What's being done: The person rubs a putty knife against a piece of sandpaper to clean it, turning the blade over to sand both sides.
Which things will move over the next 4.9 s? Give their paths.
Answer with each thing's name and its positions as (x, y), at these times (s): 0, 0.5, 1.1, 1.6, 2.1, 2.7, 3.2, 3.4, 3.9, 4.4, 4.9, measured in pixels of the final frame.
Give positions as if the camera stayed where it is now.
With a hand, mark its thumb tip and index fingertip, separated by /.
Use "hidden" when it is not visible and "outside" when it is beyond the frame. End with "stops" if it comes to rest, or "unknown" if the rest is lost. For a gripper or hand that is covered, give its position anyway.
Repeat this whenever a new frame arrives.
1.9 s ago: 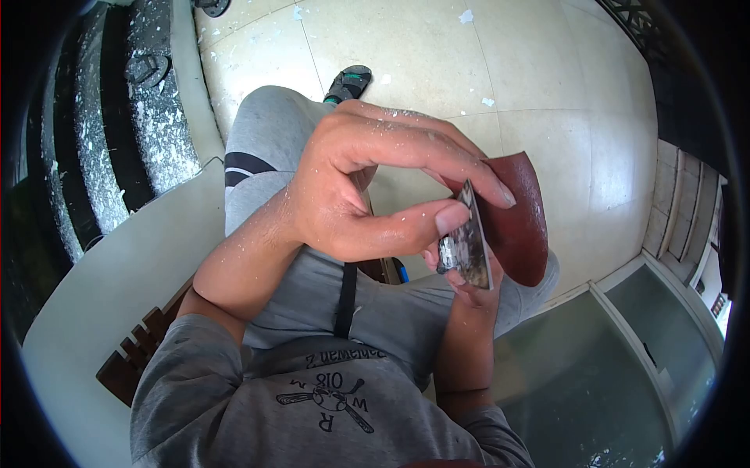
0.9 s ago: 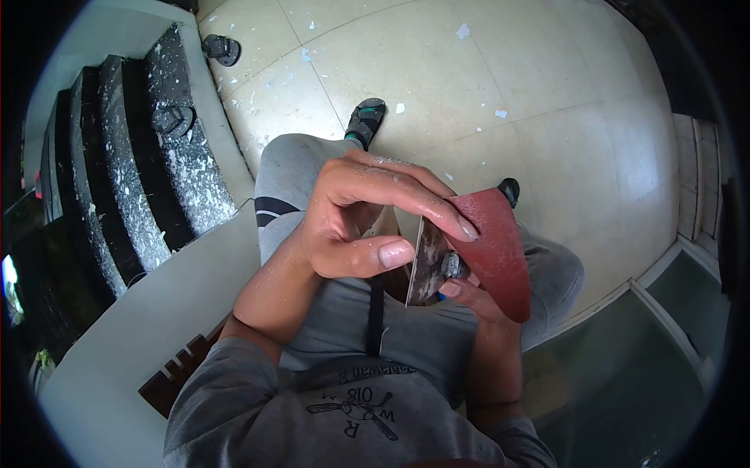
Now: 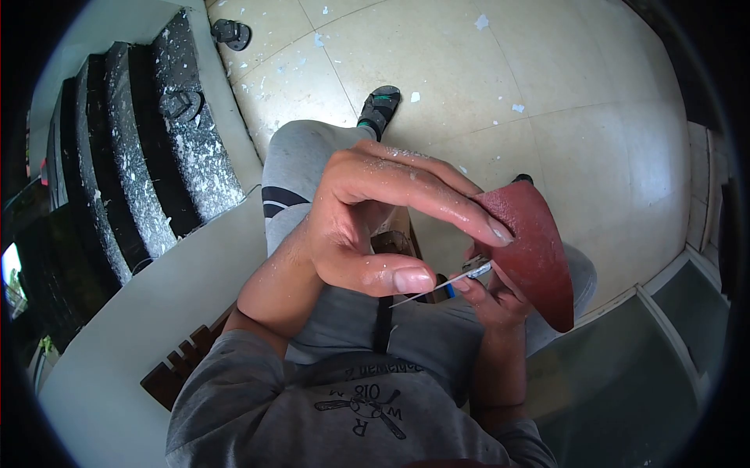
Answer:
red-brown sandpaper: (532, 249) (528, 175) (513, 153) (516, 163) (500, 156) (513, 171) (518, 166) (520, 156) (499, 136) (467, 163) (510, 199)
paint-stained putty knife: (463, 275) (487, 226) (484, 223) (473, 227) (454, 240) (460, 247) (465, 268) (473, 256) (473, 235) (530, 188) (545, 196)
left hand: (410, 282)/(481, 227) (427, 251)/(479, 154) (439, 202)/(463, 113) (434, 193)/(465, 114) (441, 172)/(473, 111) (421, 220)/(483, 120) (430, 267)/(483, 121) (448, 237)/(485, 117) (438, 203)/(470, 99) (480, 188)/(494, 96) (507, 204)/(527, 185)
right hand: (444, 283)/(471, 235) (463, 253)/(495, 218) (464, 238)/(493, 207) (458, 239)/(478, 210) (443, 255)/(463, 217) (445, 271)/(467, 218) (448, 305)/(427, 238) (468, 294)/(420, 243) (483, 268)/(425, 221) (506, 207)/(513, 164) (506, 212)/(518, 186)

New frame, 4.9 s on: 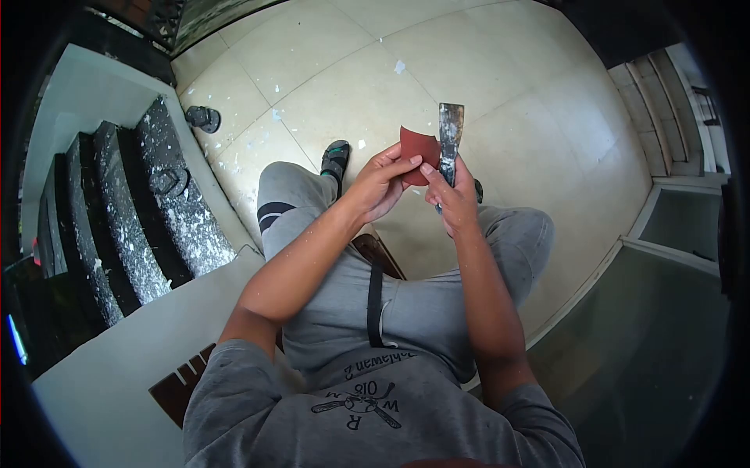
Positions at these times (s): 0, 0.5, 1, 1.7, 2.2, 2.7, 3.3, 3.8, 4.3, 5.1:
red-brown sandpaper: (420, 152) (410, 154) (395, 138) (395, 135) (395, 136) (394, 138) stops
paint-stained putty knife: (449, 146) (451, 154) (424, 159) (420, 161) (420, 161) (420, 163) (407, 172) (408, 172) (414, 166) (422, 162)
left hand: (416, 153)/(430, 141) (413, 150)/(419, 155) (400, 135)/(407, 140) (398, 131)/(407, 131) (398, 131)/(408, 133) (396, 132)/(406, 134) (402, 136)/(412, 139) stops
right hand: (424, 166)/(430, 151) (439, 163)/(455, 136) (430, 180)/(430, 158) (427, 181)/(427, 162) (424, 184)/(424, 164) (424, 185)/(424, 167) (417, 194)/(416, 174) (416, 193)/(415, 173) (429, 184)/(429, 166) (429, 183)/(431, 165)

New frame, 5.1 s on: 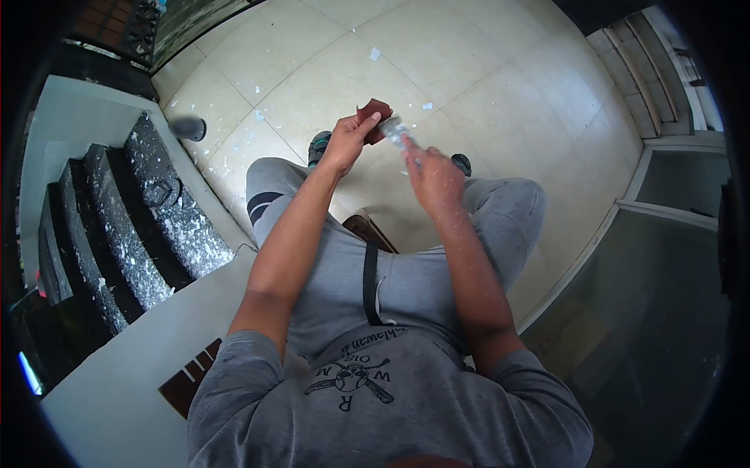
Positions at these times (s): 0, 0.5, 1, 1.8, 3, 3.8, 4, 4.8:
red-brown sandpaper: (374, 119) (379, 124) (376, 123) (374, 118) (370, 119) (367, 116) (371, 118) (353, 139)
paint-stained putty knife: (398, 137) (404, 141) (405, 138) (392, 145) (403, 140) (391, 144) (393, 145) (452, 164)
left hand: (377, 112)/(388, 115) (381, 121)/(388, 125) (380, 118)/(389, 122) (376, 115)/(387, 119) (373, 111)/(384, 113) (369, 108)/(380, 107) (373, 113)/(382, 112) (354, 125)/(366, 90)
right hand: (407, 155)/(408, 139) (411, 157)/(409, 143) (407, 158)/(406, 146) (401, 163)/(399, 147) (411, 157)/(410, 143) (399, 164)/(397, 149) (401, 163)/(399, 150) (426, 172)/(465, 131)

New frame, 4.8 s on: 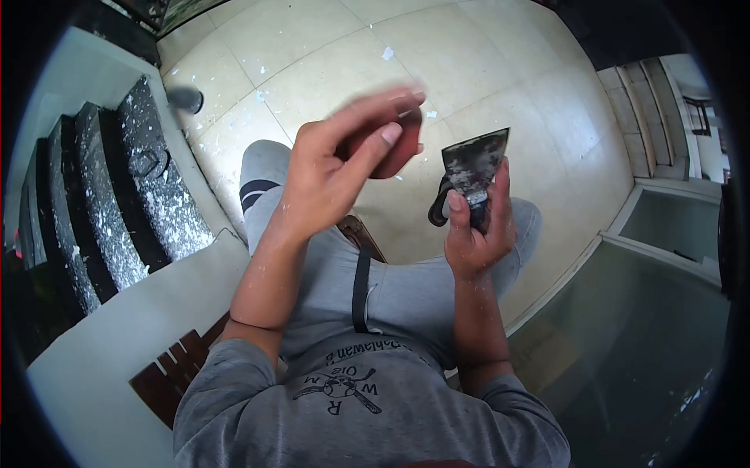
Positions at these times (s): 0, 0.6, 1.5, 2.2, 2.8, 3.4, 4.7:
red-brown sandpaper: (387, 143) (322, 235) (291, 306) (300, 330) (349, 375) (348, 379) (301, 315)
paint-stained putty knife: (475, 185) (468, 266) (445, 318) (479, 354) (491, 374) (476, 361) (533, 310)
left hand: (390, 128)/(412, 94) (322, 258)/(393, 207) (358, 369)/(353, 341) (376, 386)/(385, 389) (411, 425)/(431, 411) (416, 423)/(433, 412) (379, 369)/(388, 348)
right hand: (447, 188)/(493, 155) (443, 239)/(476, 235) (453, 316)/(513, 271) (423, 286)/(493, 311) (465, 259)/(507, 305) (451, 250)/(488, 288) (464, 264)/(505, 280)

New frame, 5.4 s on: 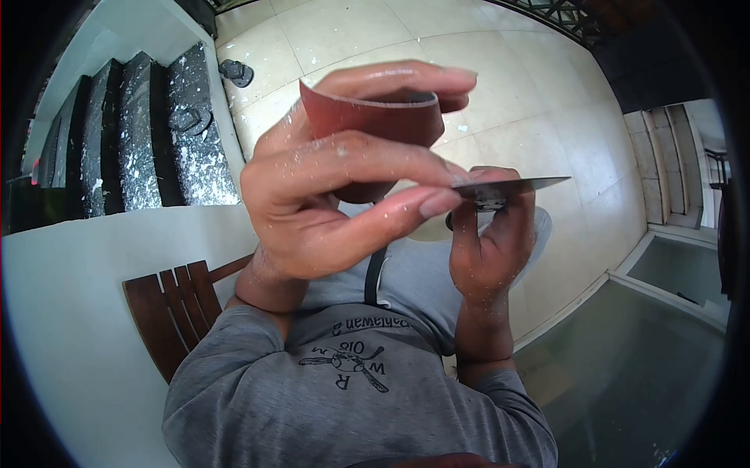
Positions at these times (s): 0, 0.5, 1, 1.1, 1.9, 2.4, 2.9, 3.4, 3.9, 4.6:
red-brown sandpaper: (373, 131) (365, 123) (376, 140) (375, 142) (373, 137) (375, 138) (373, 67) (377, 95) (381, 91) (385, 91)
paint-stained putty knife: (495, 193) (474, 225) (469, 247) (465, 253) (451, 242) (445, 231) (423, 121) (401, 140) (397, 133) (399, 128)
left hand: (438, 202)/(447, 165) (464, 281)/(467, 117) (459, 288)/(467, 191) (449, 294)/(462, 192) (436, 304)/(457, 163) (427, 316)/(457, 155) (379, 57)/(326, 6) (372, 79)/(372, 63) (372, 74)/(376, 58) (376, 77)/(380, 60)
right hand: (451, 194)/(477, 174) (439, 257)/(412, 221) (444, 268)/(414, 229) (453, 269)/(423, 219) (447, 259)/(430, 210) (443, 247)/(432, 206) (428, 150)/(437, 95) (401, 155)/(400, 134) (397, 148)/(396, 127) (401, 150)/(399, 126)

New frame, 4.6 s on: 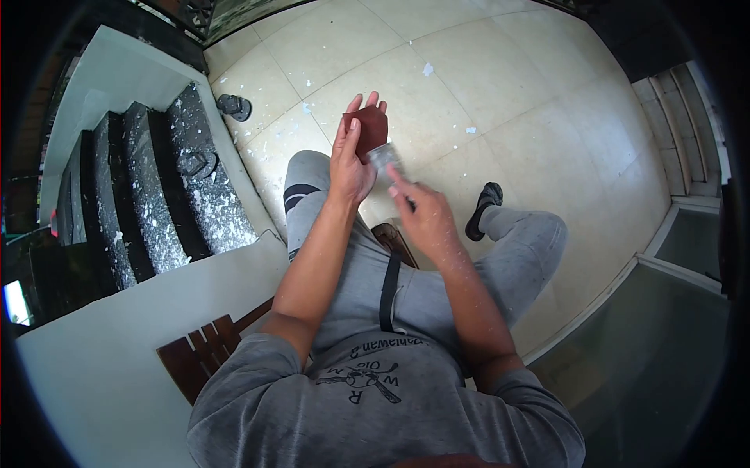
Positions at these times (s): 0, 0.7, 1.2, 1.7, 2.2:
paint-stained putty knife: (390, 168) (397, 168) (396, 170) (400, 169) (405, 164)

